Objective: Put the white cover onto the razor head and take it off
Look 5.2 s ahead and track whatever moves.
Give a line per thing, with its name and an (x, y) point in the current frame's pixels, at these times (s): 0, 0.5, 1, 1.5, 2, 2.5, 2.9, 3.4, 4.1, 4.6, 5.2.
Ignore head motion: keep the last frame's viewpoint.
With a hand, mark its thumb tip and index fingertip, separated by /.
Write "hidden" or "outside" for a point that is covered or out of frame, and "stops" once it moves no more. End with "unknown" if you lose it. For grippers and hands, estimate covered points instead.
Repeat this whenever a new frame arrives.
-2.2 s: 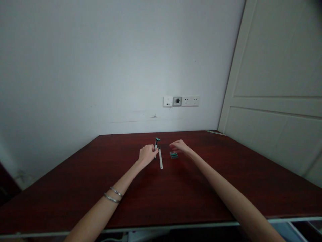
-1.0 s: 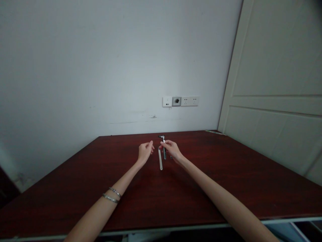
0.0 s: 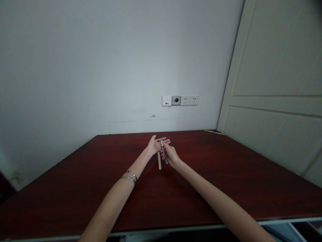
silver and black razor handle: (165, 152) (166, 153) (166, 154) (167, 150) (167, 151) (167, 150) (168, 147) (164, 145) (157, 138) (156, 137) (154, 141)
dark razor blade cartridge: (160, 141) (160, 143) (160, 143) (154, 146) (149, 153) (150, 154) (150, 154) (150, 154) (150, 154) (150, 154) hidden
white toothbrush with dark bristles: (159, 159) (159, 159) (159, 159) (159, 159) (159, 159) (159, 159) (159, 159) (159, 159) (159, 159) (159, 163) (175, 137)
left hand: (156, 136)/(165, 137) (157, 137)/(167, 137) (157, 138)/(166, 139) (151, 138)/(160, 143) (149, 139)/(155, 148) (147, 139)/(153, 146) (150, 139)/(153, 144) (162, 149)/(163, 147) (161, 140)/(160, 140) (160, 138)/(160, 139) (159, 143)/(157, 141)
right hand: (162, 141)/(162, 148) (161, 143)/(164, 150) (161, 143)/(163, 150) (163, 140)/(165, 147) (163, 141)/(165, 147) (164, 140)/(164, 146) (167, 138)/(164, 142) (163, 142)/(164, 141) (163, 146)/(163, 144) (158, 156)/(158, 151) (174, 136)/(172, 132)

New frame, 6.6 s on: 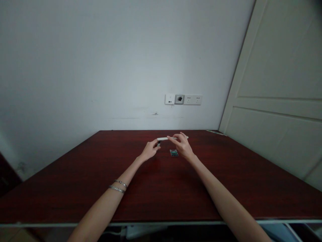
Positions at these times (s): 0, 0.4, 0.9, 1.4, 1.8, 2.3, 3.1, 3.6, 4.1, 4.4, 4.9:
white toothbrush with dark bristles: (172, 138) (172, 138) (176, 136) (176, 135) (177, 135) (176, 133) (176, 136) (177, 137) (175, 137) (177, 138) (176, 135)

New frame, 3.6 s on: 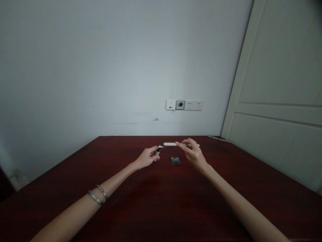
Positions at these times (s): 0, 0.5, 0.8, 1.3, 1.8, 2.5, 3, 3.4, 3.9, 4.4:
left hand: (160, 158)/(160, 155) (162, 157)/(163, 154) (162, 159)/(163, 156) (163, 157)/(164, 154) (163, 156)/(164, 153) (162, 153)/(162, 151) stops

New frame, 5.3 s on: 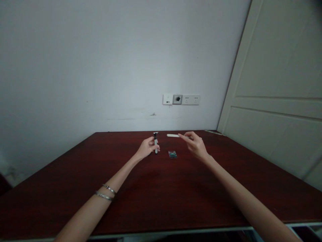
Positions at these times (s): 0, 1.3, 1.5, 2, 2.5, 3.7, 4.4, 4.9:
silver and black razor handle: (156, 143) (160, 151) (160, 152) (160, 151) (160, 151) (160, 149) stops
white toothbrush with dark bristles: (180, 136) (174, 139) (173, 138) (171, 138) (172, 139) (178, 136) (171, 145) (173, 140)
left hand: (160, 146)/(158, 143) (165, 151)/(162, 151) (164, 151)/(162, 151) (164, 152)/(162, 152) (164, 152)/(162, 152) (164, 151)/(164, 145) stops
right hand: (189, 140)/(179, 135) (178, 142)/(169, 137) (178, 141)/(169, 136) (177, 141)/(168, 136) (177, 142)/(168, 137) (179, 140)/(174, 133) (173, 146)/(167, 139) (175, 145)/(168, 139)

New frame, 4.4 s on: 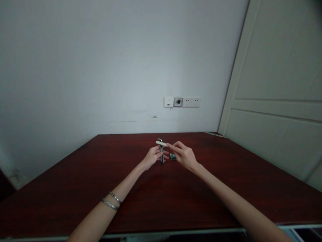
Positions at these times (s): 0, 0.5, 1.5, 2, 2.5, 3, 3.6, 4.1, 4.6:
left hand: (166, 152)/(166, 148) (165, 152)/(165, 149) (165, 153)/(165, 150) (164, 152)/(165, 150) (163, 151)/(163, 149) (164, 152)/(163, 149) (163, 152)/(158, 150) (163, 152)/(158, 150) (163, 153)/(160, 151)

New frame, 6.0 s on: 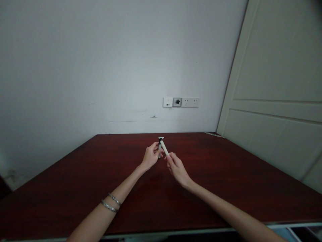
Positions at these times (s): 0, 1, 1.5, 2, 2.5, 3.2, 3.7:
white toothbrush with dark bristles: (170, 158) (172, 144) (168, 154) (168, 155) (170, 150) (167, 152) (163, 159)
right hand: (168, 154)/(167, 159) (169, 144)/(167, 148) (167, 148)/(165, 153) (166, 151)/(165, 156) (167, 148)/(165, 153) (164, 151)/(163, 156) (162, 152)/(161, 157)

